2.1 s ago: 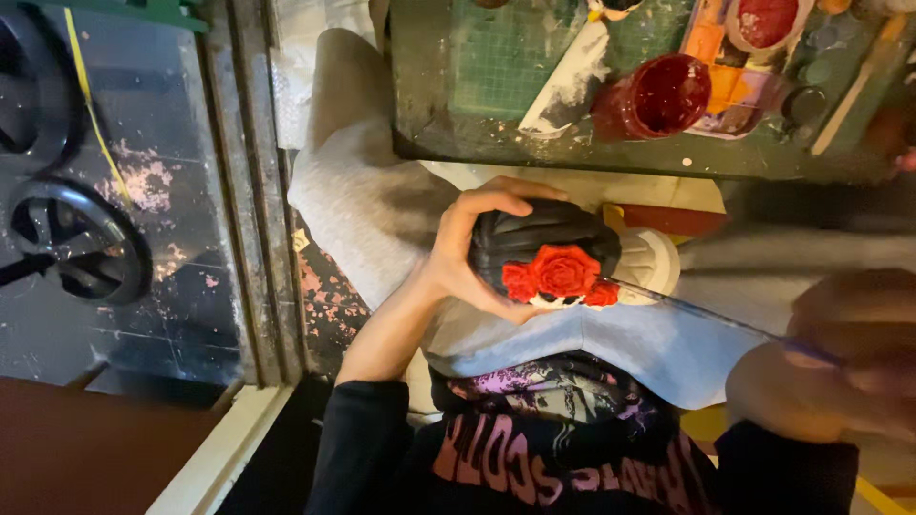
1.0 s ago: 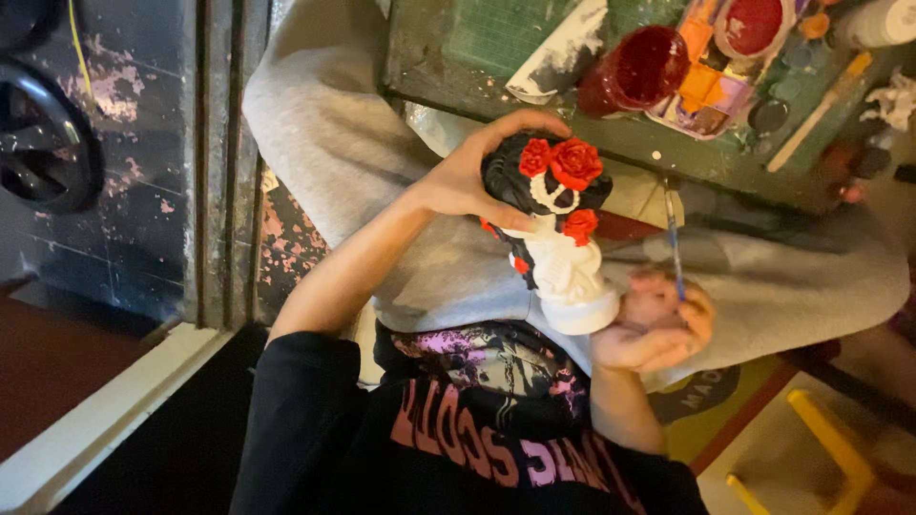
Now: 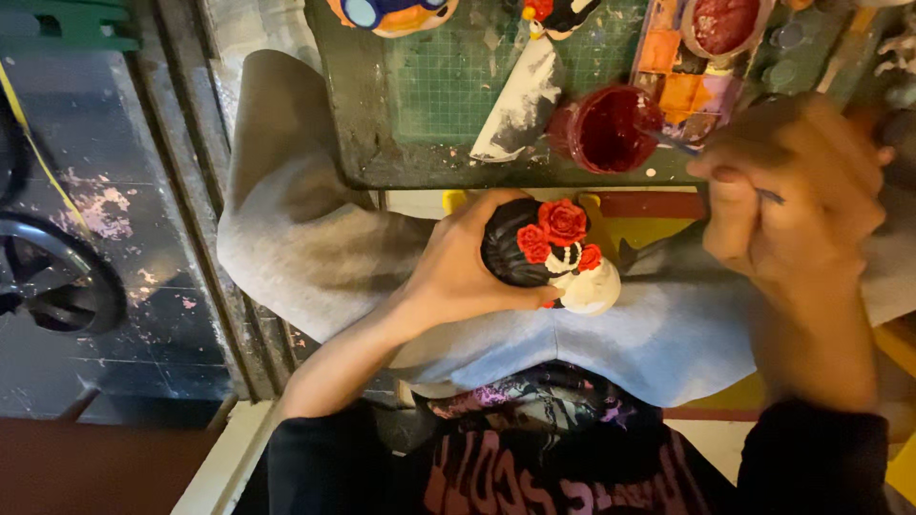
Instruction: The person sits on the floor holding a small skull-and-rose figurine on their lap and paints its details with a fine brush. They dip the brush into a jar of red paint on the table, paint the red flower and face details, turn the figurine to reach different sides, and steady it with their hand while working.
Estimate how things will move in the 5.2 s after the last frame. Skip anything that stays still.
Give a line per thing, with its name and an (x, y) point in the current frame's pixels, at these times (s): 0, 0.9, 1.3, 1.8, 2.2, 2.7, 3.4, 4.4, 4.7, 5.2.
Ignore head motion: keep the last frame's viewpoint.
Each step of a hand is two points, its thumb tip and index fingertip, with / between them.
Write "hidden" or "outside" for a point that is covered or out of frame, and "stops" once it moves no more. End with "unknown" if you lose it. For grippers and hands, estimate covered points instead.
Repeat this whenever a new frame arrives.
black-haired figurine with red roses: (551, 256) (548, 251) (546, 252) (545, 250) (544, 251) (547, 279) (545, 287) (546, 279) stops
fine blue paintbrush: (704, 157) (676, 142) (671, 133) (670, 129) (683, 137) (678, 229) (671, 357) (660, 355) (670, 353) (652, 353)
left hand: (548, 294)/(527, 202) (548, 292)/(526, 195) (547, 294)/(522, 193) (543, 296)/(523, 199) (543, 295)/(523, 200) (524, 312)/(530, 228) (529, 321)/(535, 229) (534, 314)/(533, 225) stops
right hand: (717, 161)/(716, 165) (654, 125)/(670, 124) (649, 119)/(666, 119) (654, 116)/(668, 114) (671, 123)/(688, 129) (840, 138)/(814, 137) (709, 438)/(688, 363) (686, 409)/(673, 352) (692, 366)/(669, 346) (661, 412)/(660, 351)

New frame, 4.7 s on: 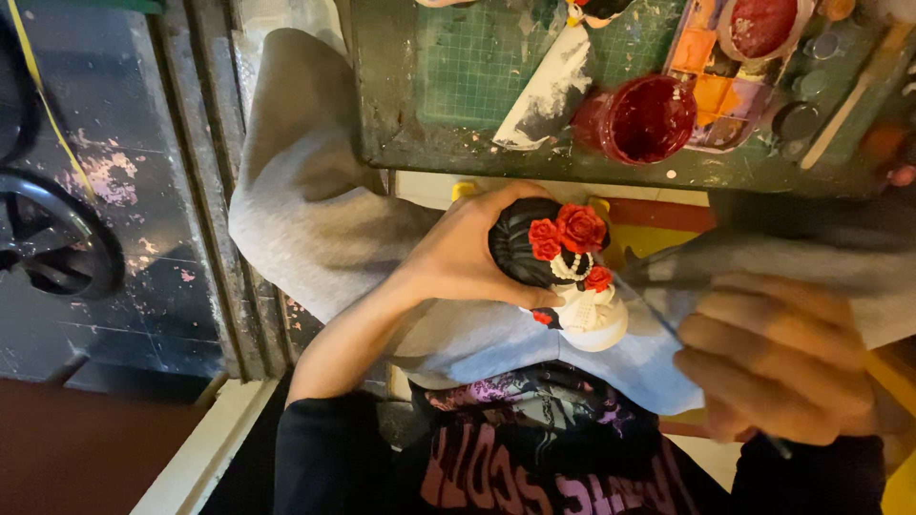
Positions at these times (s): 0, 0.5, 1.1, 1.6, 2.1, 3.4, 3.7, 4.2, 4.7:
black-haired figurine with red roses: (561, 266) (559, 264) (560, 265) (562, 263) (561, 261) (566, 261) (565, 259) (565, 244) (567, 241)
fine blue paintbrush: (684, 349) (667, 347) (671, 351) (665, 349) (704, 371) (714, 382) (719, 279) (727, 118) (686, 128)
left hand: (548, 302)/(555, 210) (549, 302)/(553, 208) (549, 302)/(553, 207) (551, 301)/(559, 207) (548, 304)/(557, 200) (546, 306)/(561, 199) (545, 304)/(555, 200) (559, 292)/(559, 191) (564, 287)/(565, 189)
right hand: (707, 363)/(684, 343) (673, 406)/(675, 347) (665, 408)/(681, 353) (674, 396)/(680, 356) (721, 400)/(708, 370) (725, 472)/(708, 384) (770, 363)/(747, 340) (718, 98)/(731, 106) (665, 120)/(690, 111)

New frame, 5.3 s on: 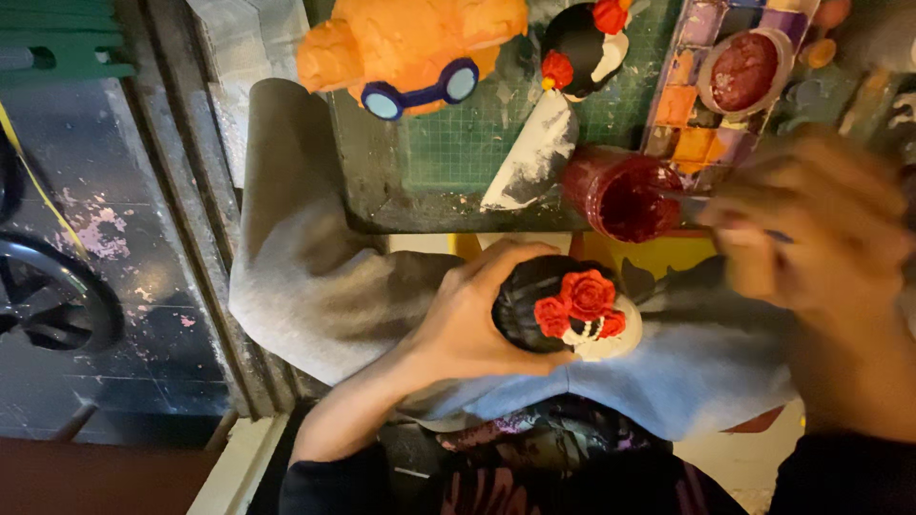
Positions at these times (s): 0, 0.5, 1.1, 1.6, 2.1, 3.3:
black-haired figurine with red roses: (565, 308) (575, 340) (571, 348) (568, 346) stops
fine blue paintbrush: (713, 212) (756, 406) (749, 425) (747, 449) (756, 457) (727, 472)
left hand: (566, 356)/(557, 254) (551, 383)/(562, 291) (549, 387)/(562, 304) (543, 386)/(563, 305) stops
right hand: (719, 206)/(723, 210) (775, 410)/(783, 401) (764, 473)/(775, 449) (759, 513)/(760, 466) outside/(768, 475) (758, 503)/(740, 471)

